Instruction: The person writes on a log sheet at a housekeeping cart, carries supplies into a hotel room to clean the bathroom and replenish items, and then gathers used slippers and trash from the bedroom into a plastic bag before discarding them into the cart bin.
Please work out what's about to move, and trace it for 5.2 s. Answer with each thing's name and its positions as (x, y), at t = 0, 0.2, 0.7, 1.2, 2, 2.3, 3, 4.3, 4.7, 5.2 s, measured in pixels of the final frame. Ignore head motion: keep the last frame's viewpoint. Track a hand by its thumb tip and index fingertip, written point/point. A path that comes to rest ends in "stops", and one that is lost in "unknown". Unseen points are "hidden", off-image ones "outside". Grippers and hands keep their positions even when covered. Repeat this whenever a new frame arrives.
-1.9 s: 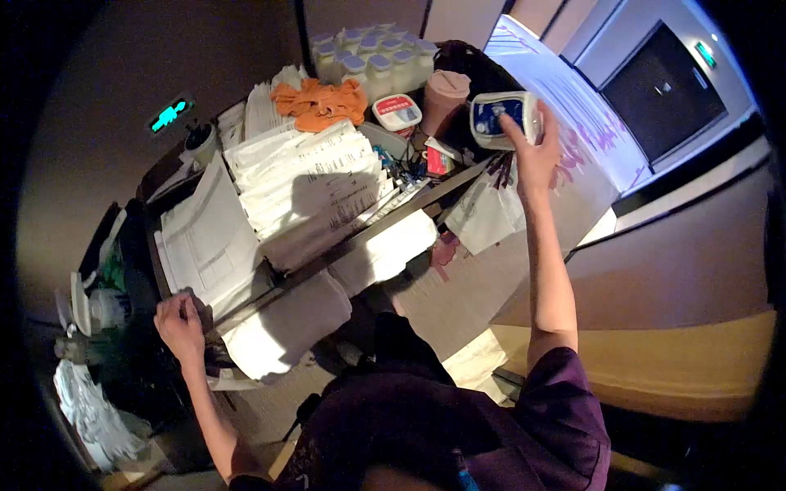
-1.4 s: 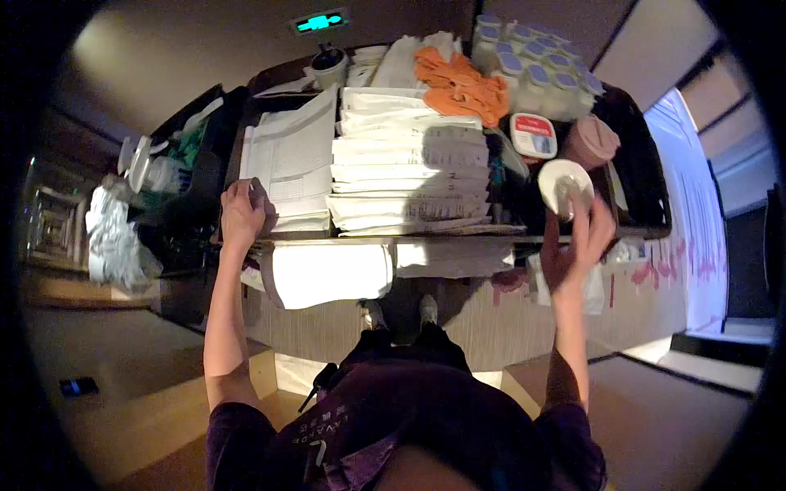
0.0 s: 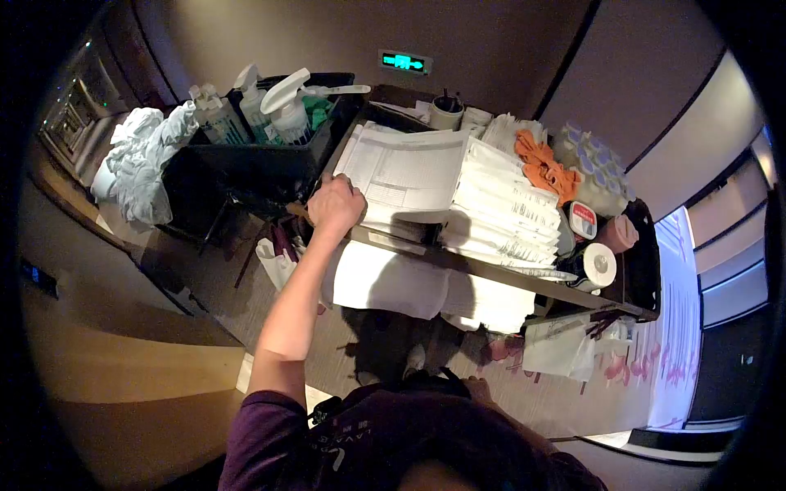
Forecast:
log sheet pad: (403, 172) (403, 172) (403, 172) (408, 177) (412, 169) (408, 161) (288, 298) (408, 155) (481, 249) (492, 240)
dark marker pen: hidden hidden hidden (458, 101) (503, 77) (485, 85) hidden hidden hidden hidden
black ballpoint pen: hidden hidden hidden hidden hidden hidden (449, 91) (456, 74) (607, 48) (524, 222)
left hand: (355, 191)/(345, 189) (354, 191)/(345, 188) (356, 185)/(346, 162) (377, 140)/(367, 125) (386, 136)/(381, 120) (358, 153)/(351, 139) (246, 335)/(224, 314) (322, 227)/(317, 166) (441, 249)/(431, 235) (437, 252)/(426, 243)
right hand: (460, 391)/(458, 384) (458, 392)/(456, 388) (460, 308)/(451, 296) (463, 110)/(464, 106) (504, 65)/(507, 69) (490, 75)/(491, 74) (448, 84)/(452, 87) (466, 65)/(471, 65) (615, 73)/(604, 59) (492, 215)/(499, 210)

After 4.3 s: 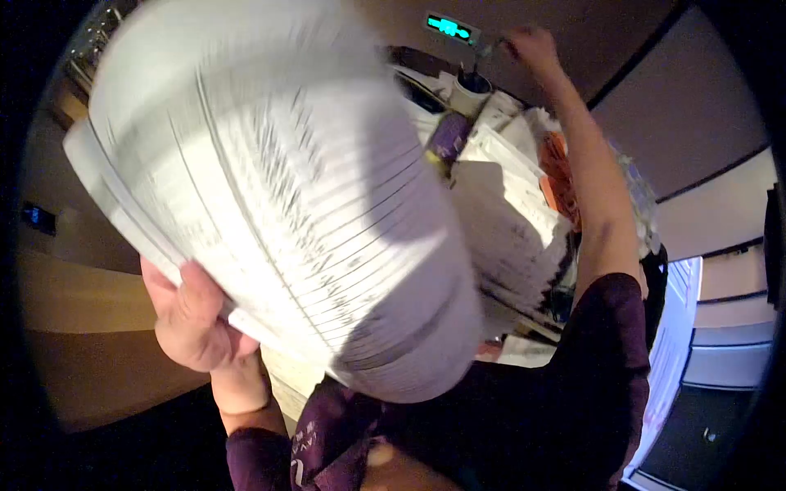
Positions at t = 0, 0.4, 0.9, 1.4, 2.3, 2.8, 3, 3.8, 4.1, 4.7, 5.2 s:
log sheet pad: (282, 196) (459, 267) (476, 260) stops
black ballpoint pen: (489, 52) (679, 71) (511, 258) (504, 262) (497, 260) (493, 263) (493, 260) (493, 261) (498, 261) (500, 266) (495, 266)
left hand: (181, 281)/(195, 193) (409, 258)/(405, 237) (408, 258)/(399, 243) (427, 260)/(408, 239) stops
right hand: (503, 44)/(509, 45) (680, 105)/(672, 83) (474, 240)/(485, 235) (464, 245)/(471, 243) (462, 248)/(465, 249) (459, 251)/(464, 255) (458, 250)/(466, 254) (460, 249)/(467, 252) (465, 249)/(468, 253) (465, 254)/(468, 255) (462, 256)/(466, 258)

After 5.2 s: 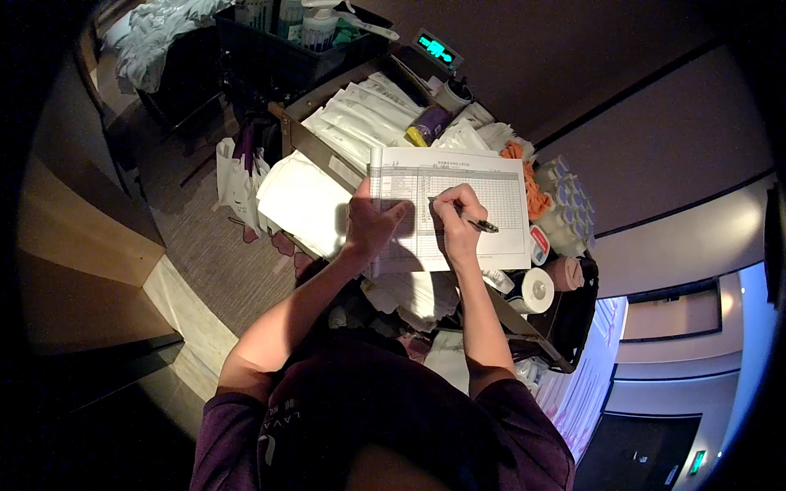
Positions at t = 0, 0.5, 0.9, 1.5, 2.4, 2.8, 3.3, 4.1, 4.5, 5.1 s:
log sheet pad: (450, 210) (449, 210) (449, 210) (449, 210) (447, 211) (449, 212) (447, 213) (447, 213) (446, 212) (425, 155)
black ballpoint pen: (467, 217) (466, 217) (467, 217) (475, 212) (469, 212) (468, 210) (474, 211) (473, 211) (471, 209) (566, 113)
left hand: (408, 204)/(396, 186) (408, 204)/(397, 186) (408, 204)/(394, 186) (409, 202)/(392, 184) (402, 247)/(388, 218) (396, 253)/(395, 232) (395, 255)/(403, 239) (393, 258)/(401, 241) (395, 257)/(403, 245) (346, 184)/(354, 169)
right hand: (440, 205)/(442, 208) (439, 204)/(442, 206) (440, 204)/(443, 208) (453, 191)/(452, 187) (461, 182)/(455, 174) (459, 183)/(456, 173) (467, 186)/(460, 176) (462, 187)/(458, 177) (461, 185)/(462, 175) (542, 104)/(531, 99)

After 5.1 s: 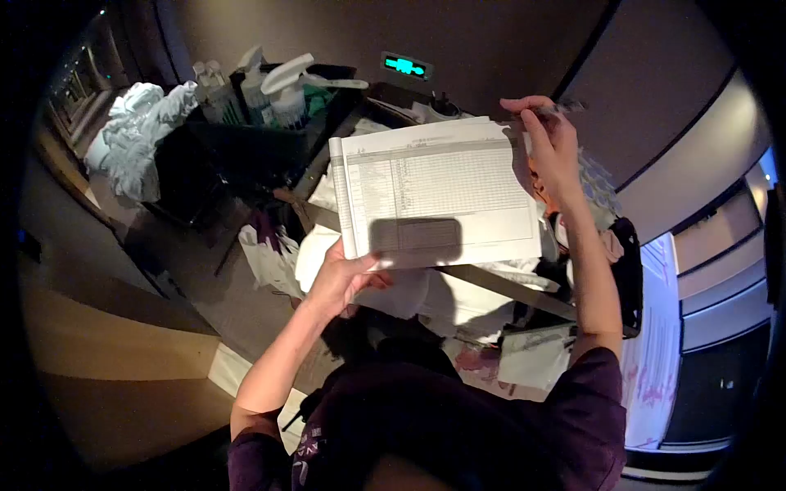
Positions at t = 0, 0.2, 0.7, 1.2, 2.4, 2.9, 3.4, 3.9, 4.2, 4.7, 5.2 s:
log sheet pad: (436, 196) (418, 186) (410, 167) (394, 176) stops
black ballpoint pen: (553, 109) (502, 61) (468, 94) hidden hidden hidden hidden hidden hidden hidden hidden
left hand: (375, 252)/(376, 233) (349, 221)/(355, 211) (357, 187)/(350, 180) (351, 194)/(348, 173) (301, 411)/(300, 402) (265, 423)/(264, 417) (253, 459)/(250, 453) outside outside outside outside
right hand: (527, 110)/(515, 108) (501, 86)/(505, 78) (479, 93)/(475, 88) (458, 93)/(448, 85) (324, 390)/(326, 387) (258, 401)/(256, 398) (194, 469)/(190, 466) unknown

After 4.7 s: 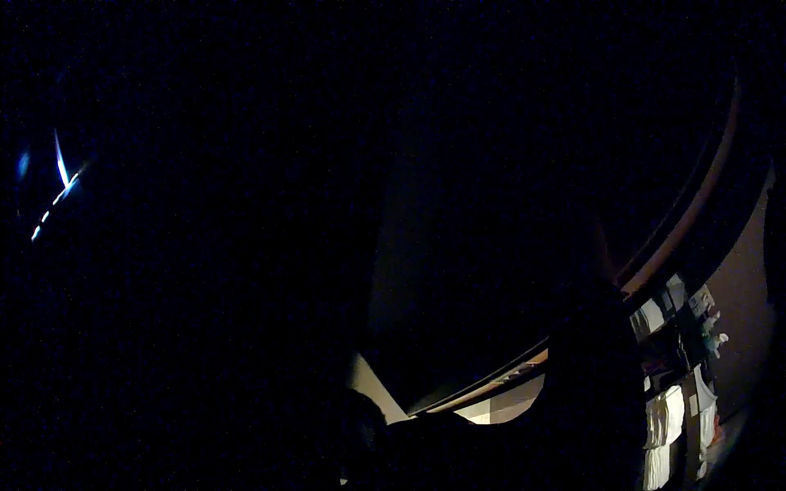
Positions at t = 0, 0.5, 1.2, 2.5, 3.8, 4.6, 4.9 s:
small white scrap: hidden hidden (343, 407) (638, 436) hidden hidden hidden
orange cloth: (715, 427) (715, 427) (715, 427) (715, 427) (715, 423) hidden (721, 410)
left hand: (331, 408)/(332, 404) (330, 399)/(331, 394) (383, 422)/(387, 415) (634, 436)/(635, 439) (689, 344)/(688, 345) (711, 313)/(711, 312) (701, 322)/(704, 327)
right hand: (532, 187)/(522, 189) (519, 134)/(511, 136) (362, 407)/(352, 403) (614, 490)/(610, 488) (715, 428)/(721, 420) unknown

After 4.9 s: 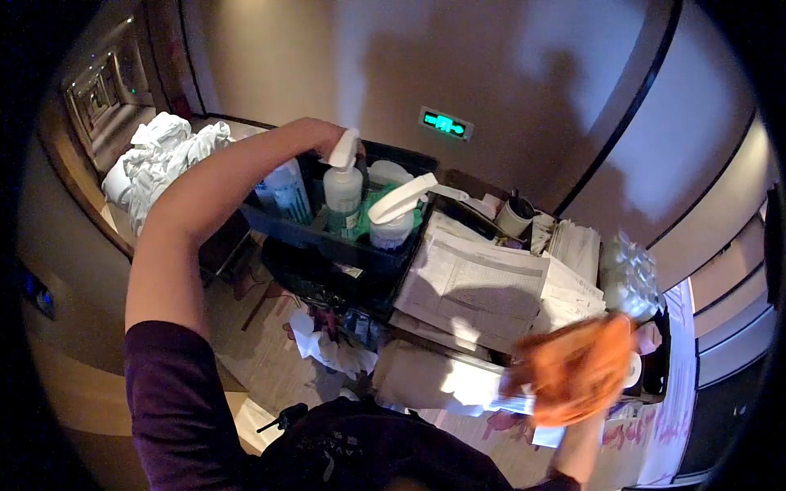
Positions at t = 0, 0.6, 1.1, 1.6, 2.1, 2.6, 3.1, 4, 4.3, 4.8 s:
orange cloth: (574, 368) (325, 406) (389, 472) outside outside hidden hidden hidden hidden hidden
black caddy of cleaning supplies: (341, 206) (319, 231) (291, 471) outside outside hidden hidden hidden hidden hidden
left hand: (339, 173)/(364, 162) (299, 214)/(315, 196) (292, 490)/(278, 477) outside outside unknown
right hand: (625, 360)/(610, 328) (340, 402)/(327, 391) (401, 460)/(384, 462) outside outside unknown

